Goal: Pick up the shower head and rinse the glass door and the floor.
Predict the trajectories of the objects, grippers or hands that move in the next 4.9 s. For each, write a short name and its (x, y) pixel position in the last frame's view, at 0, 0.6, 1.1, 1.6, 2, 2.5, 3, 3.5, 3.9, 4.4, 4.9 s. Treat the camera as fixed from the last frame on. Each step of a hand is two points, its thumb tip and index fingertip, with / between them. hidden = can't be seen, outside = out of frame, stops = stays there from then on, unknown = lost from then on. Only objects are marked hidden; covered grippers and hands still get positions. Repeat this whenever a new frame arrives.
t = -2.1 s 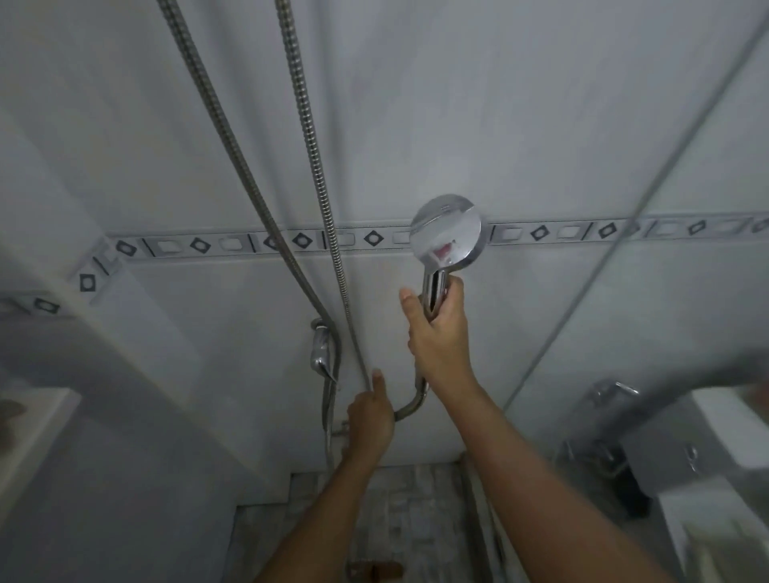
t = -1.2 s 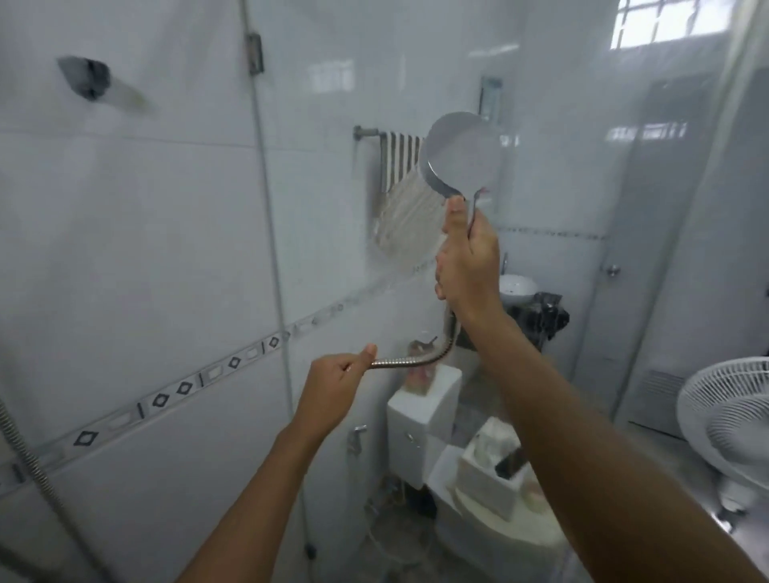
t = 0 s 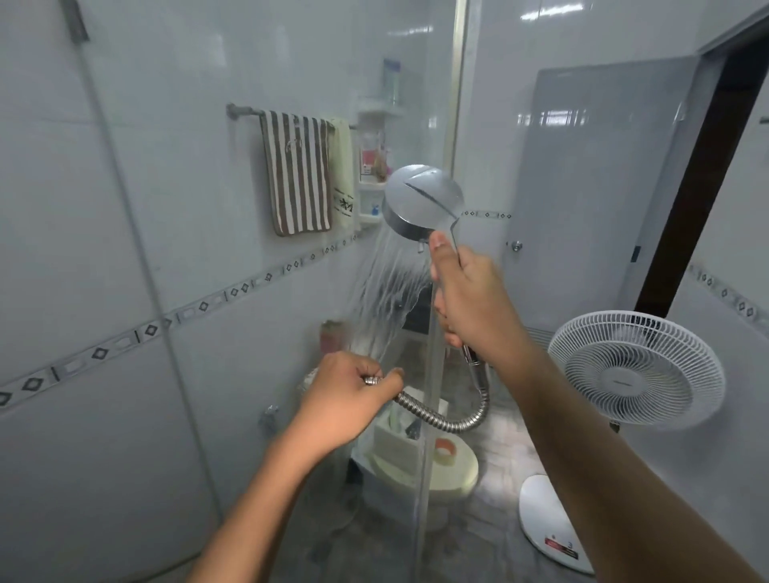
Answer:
chrome shower head: (429, 216) (447, 68) outside outside outside outside outside (180, 67) (203, 216) (270, 327) (361, 386)
flexible metal shower hose: (408, 404) (386, 308) (297, 130) (185, 65) (151, 57) (84, 10) (83, 87) (129, 270) (168, 383) (233, 488) (347, 557)
left hand: (401, 372)/(364, 404) (375, 277)/(339, 313) (273, 89)/(241, 128) (154, 27)/(119, 67) (130, 21)/(87, 61) outside/(23, 14) (60, 55)/(25, 96) (117, 249)/(80, 287) (159, 364)/(124, 401) (223, 467)/(195, 505) (336, 527)/(310, 579)
right hand: (437, 230)/(439, 275) (457, 85)/(444, 156) outside outside outside outside outside (184, 86)/(187, 138) (209, 228)/(213, 268) (272, 341)/(271, 367) (367, 403)/(373, 444)

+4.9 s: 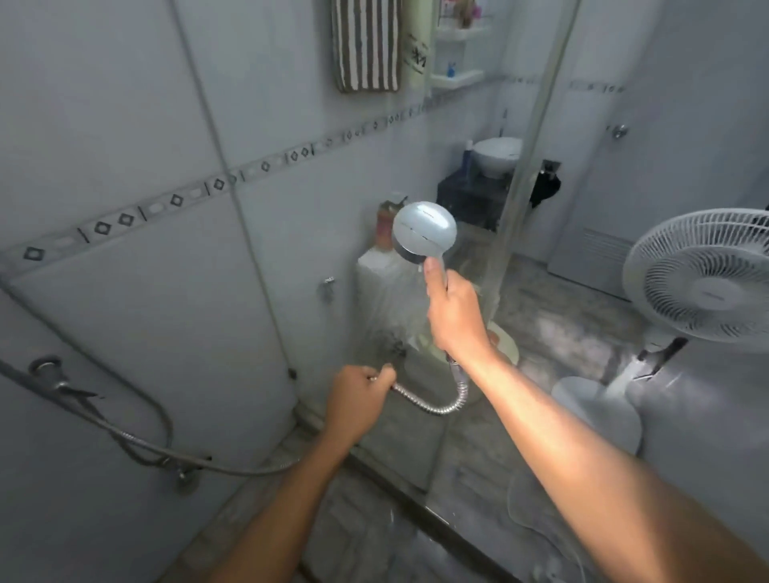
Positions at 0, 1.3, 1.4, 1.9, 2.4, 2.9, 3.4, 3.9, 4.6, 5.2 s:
chrome shower head: (428, 242) hidden hidden outside (226, 143) (265, 372) (244, 529) outside (307, 557) (366, 437)
flexible metal shower hose: (399, 391) outside outside (246, 3) (308, 318) (287, 536) outside outside outside outside
left hand: (390, 368)/(366, 400) outside outside outside/(221, 32) (292, 313)/(302, 342) (268, 537)/(289, 555) outside outside outside (329, 554)/outside

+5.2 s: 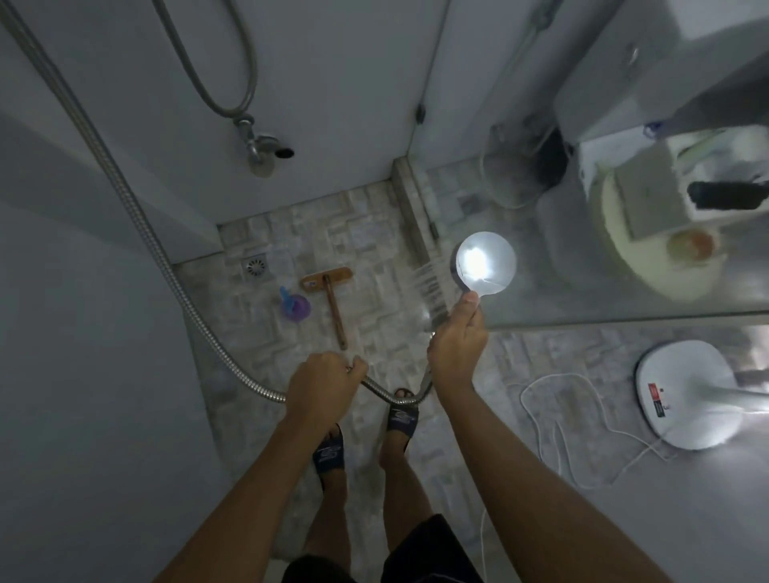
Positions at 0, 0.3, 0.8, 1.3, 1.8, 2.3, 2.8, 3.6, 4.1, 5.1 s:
chrome shower head: (482, 272) (509, 185) (500, 156) (378, 320) (208, 367) (84, 298) (100, 168) (202, 82) (159, 170) (177, 346)
flexible metal shower hose: (270, 394) (294, 332) (257, 307) (144, 479) outside outside outside outside outside outside
left hand: (357, 355)/(341, 392) (374, 285)/(362, 319) (341, 255)/(333, 290) (244, 403)/(228, 443) (84, 515)/outside (9, 469)/outside outside (77, 257)/(62, 298) (60, 318)/(38, 363) (76, 487)/(54, 548)
right hand: (474, 298)/(450, 320) (498, 212)/(474, 234) (491, 176)/(458, 195) (364, 339)/(346, 367) (202, 388)/(193, 424) (75, 335)/(91, 367) (102, 197)/(101, 238) (207, 111)/(184, 151) (157, 189)/(158, 231) (175, 369)/(169, 410)

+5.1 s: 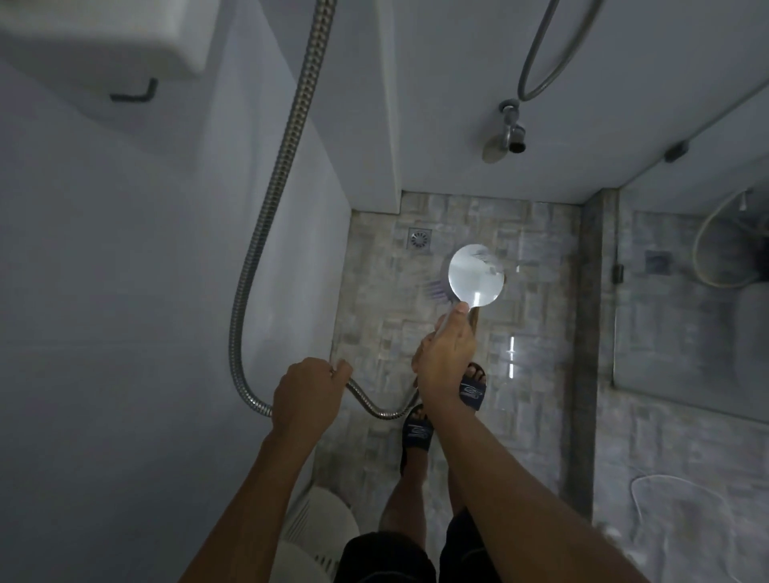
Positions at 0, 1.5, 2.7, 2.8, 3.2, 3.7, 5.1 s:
chrome shower head: (473, 284) outside outside outside outside (768, 81) (592, 91)
flexible metal shower hose: (257, 405) (514, 325) (560, 212) (549, 213) (507, 226) (433, 251) (303, 274)
left hand: (342, 358)/(328, 397) (604, 319)/(591, 352) (632, 191)/(629, 214) (620, 194)/(624, 218) (576, 201)/(576, 229) (507, 216)/(500, 252) (373, 263)/(357, 311)
right hand: (463, 302)/(440, 333) outside outside outside outside/(742, 174) (756, 109)/(681, 144) (577, 129)/(517, 167)

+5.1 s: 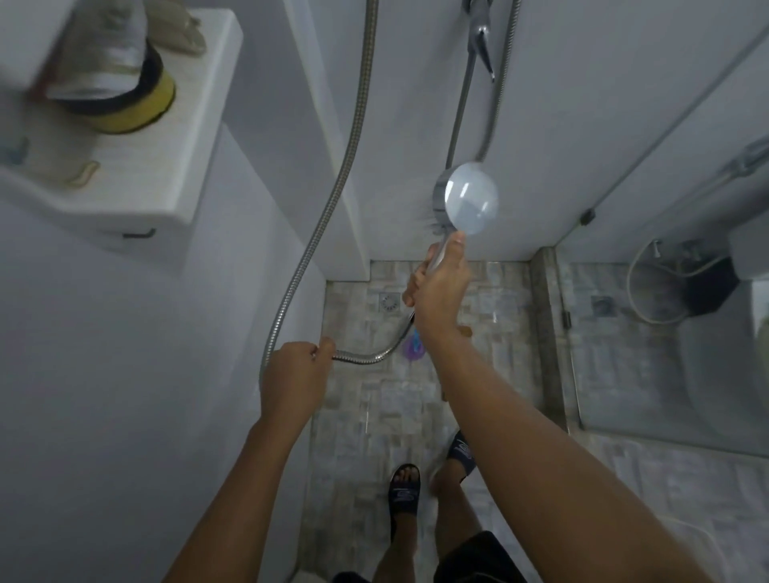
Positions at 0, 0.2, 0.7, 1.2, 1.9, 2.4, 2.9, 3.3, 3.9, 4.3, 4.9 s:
chrome shower head: (464, 208) (431, 259) (468, 366) (655, 411) (700, 225) (637, 80) outside outside outside outside hidden
flexible metal shower hose: (268, 351) (239, 379) (265, 441) (404, 410) (422, 266) (393, 146) (394, 98) (387, 98) (415, 32) outside outside
chrome faucet lever: (481, 38) (481, 38) (481, 38) (481, 38) (481, 38) (481, 38) (481, 38) (481, 25) outside stops
left hand: (326, 337)/(312, 378) (308, 363)/(290, 404) (350, 420)/(329, 449) (483, 418)/(465, 438) (507, 281)/(491, 304) (482, 118)/(456, 160) (502, 54)/(475, 93) (485, 62)/(464, 91) outside/(482, 32) outside outside
right hand: (459, 233)/(426, 258) (430, 283)/(402, 310) (462, 383)/(432, 409) (642, 422)/(593, 435) (682, 246)/(641, 278) (624, 96)/(581, 135) outside/(595, 27) outside/(582, 28) outside outside outside

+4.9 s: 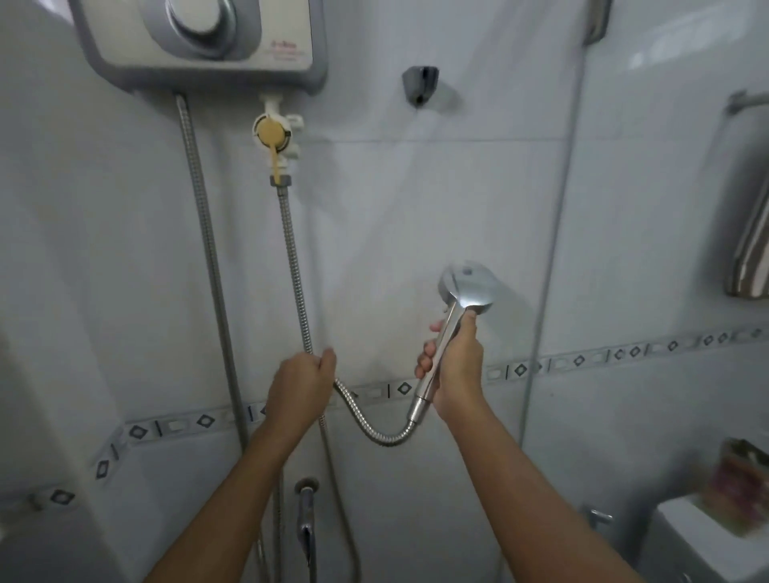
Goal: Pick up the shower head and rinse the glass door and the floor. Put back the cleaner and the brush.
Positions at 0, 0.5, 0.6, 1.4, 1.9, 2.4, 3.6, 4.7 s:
chrome shower head: (460, 303) outside outside outside outside outside hidden hidden
flexible metal shower hose: (342, 392) (395, 137) (363, 244) (434, 251) (434, 269) (422, 313) hidden hidden
left hand: (329, 345)/(322, 390) (386, 115)/(363, 177) (418, 105)/(385, 156) (457, 117)/(451, 168) (456, 151)/(454, 195) (452, 234)/(432, 230) outside outside
right hand: (466, 314)/(433, 330) outside outside outside outside (424, 44)/(445, 21) outside outside

